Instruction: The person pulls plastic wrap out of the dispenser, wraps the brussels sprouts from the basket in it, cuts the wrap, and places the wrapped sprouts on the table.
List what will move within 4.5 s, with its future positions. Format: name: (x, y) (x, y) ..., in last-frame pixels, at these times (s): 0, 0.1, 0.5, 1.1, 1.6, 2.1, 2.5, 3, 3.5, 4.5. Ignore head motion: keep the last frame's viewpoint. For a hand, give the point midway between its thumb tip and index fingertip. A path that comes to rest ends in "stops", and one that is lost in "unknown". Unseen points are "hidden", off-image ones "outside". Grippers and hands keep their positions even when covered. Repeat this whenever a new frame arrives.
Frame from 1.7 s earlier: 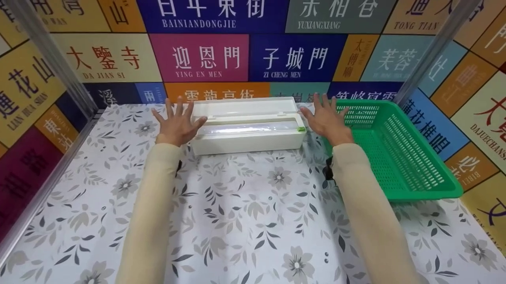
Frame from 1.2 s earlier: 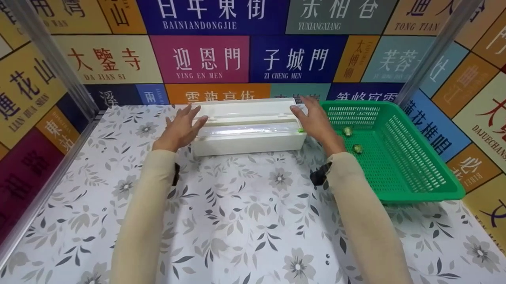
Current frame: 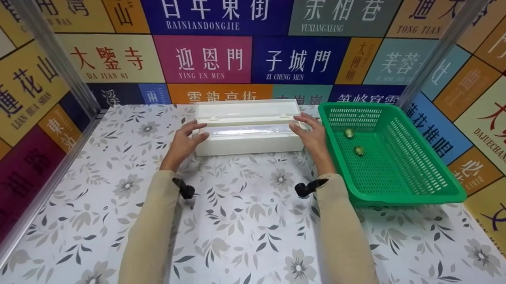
left hand: (212, 126) (213, 126) (214, 128) (214, 130) (212, 127) (212, 125) (211, 118) (212, 115) stops
right hand: (298, 118) (297, 119) (294, 123) (294, 128) (296, 123) (296, 119) (297, 117) stops

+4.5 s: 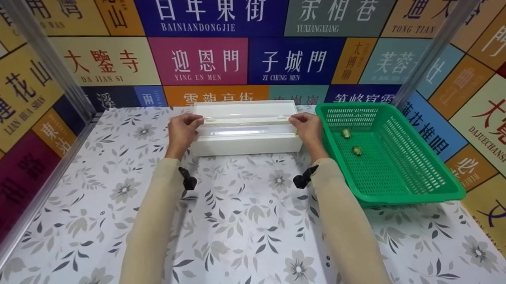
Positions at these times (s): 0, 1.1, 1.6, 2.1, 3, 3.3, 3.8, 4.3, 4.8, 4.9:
clear plastic wrap sheet: (246, 125) (247, 116) (248, 109) (249, 103) (251, 94) (251, 92) (251, 94) (253, 96) (254, 100) (253, 101)
left hand: (208, 116) (205, 100) (202, 85) (202, 75) (198, 57) (195, 54) (194, 58) (198, 66) (197, 75) (198, 77)
right hand: (296, 115) (300, 99) (305, 85) (310, 75) (317, 56) (317, 51) (321, 55) (322, 60) (323, 68) (322, 69)

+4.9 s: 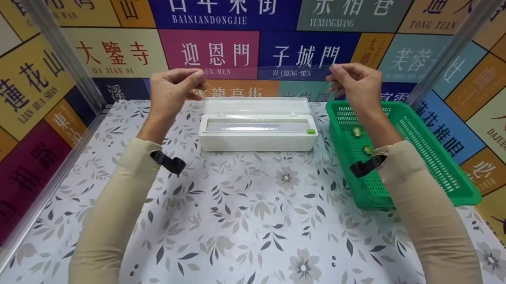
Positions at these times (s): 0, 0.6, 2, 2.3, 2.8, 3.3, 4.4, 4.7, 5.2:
clear plastic wrap sheet: (263, 96) (263, 105) (262, 152) (261, 159) (257, 160) (257, 164) stops
left hand: (208, 70) (209, 84) (212, 171) (213, 181) (212, 187) (214, 193) (218, 197) stops
right hand: (336, 65) (340, 76) (327, 159) (320, 167) (303, 155) (308, 181) (314, 196) stops

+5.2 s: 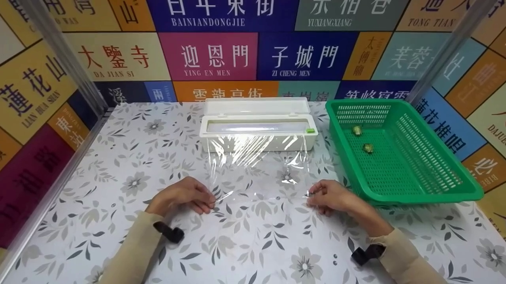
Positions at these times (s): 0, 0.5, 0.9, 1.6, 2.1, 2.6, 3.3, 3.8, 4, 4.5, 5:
right hand: (314, 193) (318, 175) (341, 148) (373, 101) (378, 96) (387, 107) (381, 115) (376, 124) (374, 126) (371, 134) (371, 134)

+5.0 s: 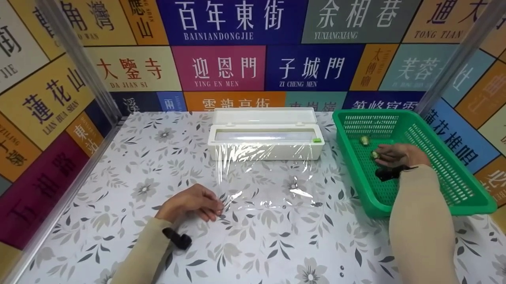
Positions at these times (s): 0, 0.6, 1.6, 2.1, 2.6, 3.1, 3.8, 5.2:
brussels sprout: (376, 155) (379, 140) (390, 109) (386, 100) (361, 97) (330, 109) (289, 133) (267, 175)
right hand: (379, 144) (385, 132) (398, 103) (395, 95) (370, 92) (337, 104) (296, 127) (273, 171)

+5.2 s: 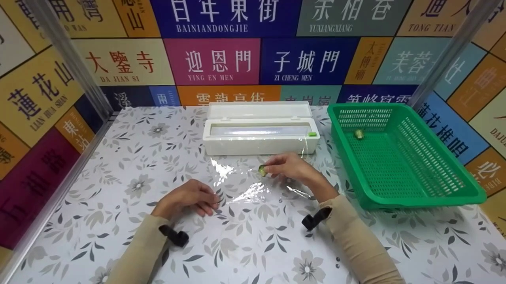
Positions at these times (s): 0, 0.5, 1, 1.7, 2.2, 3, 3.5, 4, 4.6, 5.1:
brussels sprout: (263, 170) (264, 180) stops
left hand: (223, 197) (223, 198) (223, 198) (224, 198) (224, 197) (223, 197) (219, 193) (222, 194) (220, 191) (221, 187)
right hand: (269, 165) (270, 174) (270, 177) (272, 175) (287, 180) (312, 190) (313, 195) (317, 194) (312, 186) (312, 180)

